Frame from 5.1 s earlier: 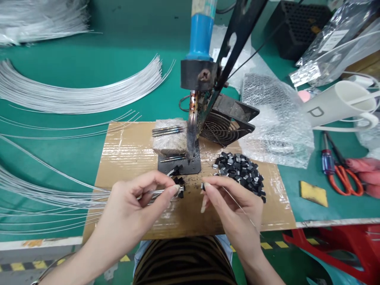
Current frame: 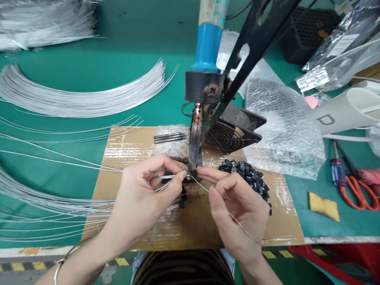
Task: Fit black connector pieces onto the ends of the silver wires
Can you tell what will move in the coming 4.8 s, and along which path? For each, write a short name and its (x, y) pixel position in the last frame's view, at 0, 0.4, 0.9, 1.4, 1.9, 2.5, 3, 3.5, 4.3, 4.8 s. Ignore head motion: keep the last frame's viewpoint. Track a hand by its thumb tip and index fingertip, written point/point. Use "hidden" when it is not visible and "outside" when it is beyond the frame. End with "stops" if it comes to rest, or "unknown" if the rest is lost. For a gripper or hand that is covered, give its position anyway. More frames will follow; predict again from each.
pair of silver wires: (77, 162) (75, 163) (73, 163) (74, 163) (71, 162) (71, 162) (69, 162) stops
thin solder wire: (226, 209) (225, 211) (224, 211) (224, 211) (223, 212) (222, 215) (223, 215) stops
right hand: (207, 191)/(213, 203) (207, 191)/(212, 204) (207, 190)/(211, 203) (207, 189)/(211, 202) (206, 190)/(210, 203) (205, 191)/(207, 203) (204, 192)/(207, 203) (203, 194)/(206, 202) (202, 192)/(205, 200) (201, 192)/(204, 200)

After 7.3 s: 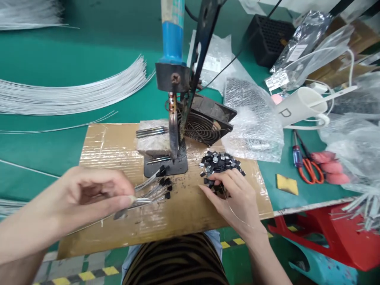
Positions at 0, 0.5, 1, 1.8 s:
pair of silver wires: (47, 174) (38, 195) (38, 199) (42, 198)
thin solder wire: (236, 215) (237, 212) (235, 210) (226, 206)
left hand: (136, 199)/(127, 206) (154, 190)/(152, 200) (161, 190)/(162, 194) (165, 189)/(164, 196)
right hand: (206, 183)/(210, 181) (210, 178)/(209, 177) (207, 178)/(207, 180) (203, 172)/(203, 170)

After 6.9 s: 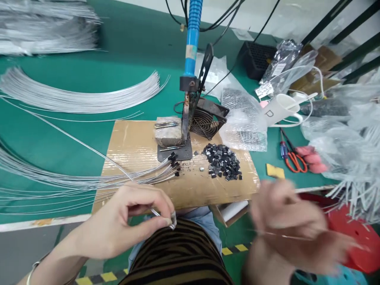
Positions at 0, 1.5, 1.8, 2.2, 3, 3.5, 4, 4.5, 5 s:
pair of silver wires: (86, 146) (99, 160) (104, 156) (111, 154) (114, 153) (115, 153) (117, 152) (116, 151) (116, 147)
small black connector: hidden hidden (204, 164) (198, 162) (183, 163) (184, 165) (185, 164) (186, 161) (185, 155)
thin solder wire: (288, 237) (224, 193) (225, 180) (218, 173) (208, 175) (207, 172) (207, 172) (212, 174) (208, 172)
left hand: (169, 218)/(167, 232) (172, 172)/(172, 177) (173, 169)/(173, 174) (176, 166)/(175, 171) (177, 164)/(178, 170) (179, 164)/(181, 171) (180, 164)/(182, 169) (181, 161)/(181, 165) (178, 155)/(179, 159)
right hand: (361, 261)/(277, 236) (202, 167)/(202, 169) (206, 164)/(206, 163) (199, 163)/(197, 159) (188, 167)/(182, 159) (187, 164)/(183, 160) (187, 162)/(184, 160) (201, 162)/(195, 148) (198, 163)/(199, 167)

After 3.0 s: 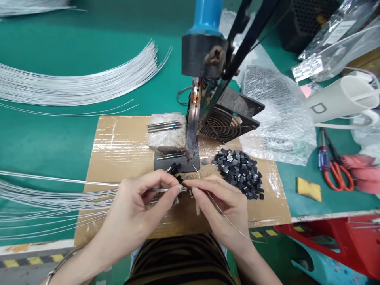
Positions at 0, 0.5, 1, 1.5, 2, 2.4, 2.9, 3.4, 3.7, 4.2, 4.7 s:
pair of silver wires: (80, 182) (80, 183) (81, 183) (80, 182) (81, 174) (82, 167) (80, 165) (79, 164) (78, 164) (74, 164) (73, 164)
small black connector: (187, 188) (188, 190) (189, 190) (192, 184) (190, 174) (188, 165) stops
thin solder wire: (224, 214) (224, 210) (223, 209) (231, 213) (225, 209) (225, 206) stops
left hand: (179, 188)/(180, 194) (182, 189)/(184, 198) (183, 189)/(185, 197) (184, 184)/(184, 190) (181, 174)/(181, 181) (181, 167)/(183, 172) (181, 163)/(182, 168) stops
right hand: (194, 192)/(185, 183) (193, 190)/(188, 186) (193, 188)/(188, 185) (212, 186)/(205, 167) (209, 188)/(211, 196) (200, 182)/(207, 192) (201, 177)/(208, 190) (202, 180)/(209, 192) stops

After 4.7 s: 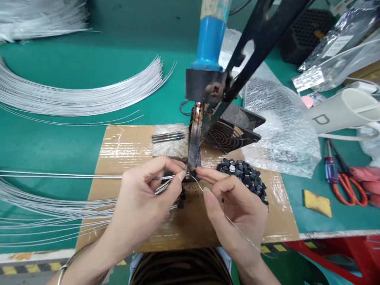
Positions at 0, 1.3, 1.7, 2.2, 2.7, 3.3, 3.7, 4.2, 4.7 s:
pair of silver wires: (83, 176) (80, 176) (79, 175) (77, 175) (78, 174) (75, 174) stops
thin solder wire: (229, 219) (226, 223) (226, 222) (225, 223) (225, 225) stops
right hand: (204, 191)/(211, 207) (202, 195)/(206, 207) (202, 195)/(206, 205) (201, 196)/(205, 206) (201, 194)/(204, 203) (200, 195)/(202, 201) stops

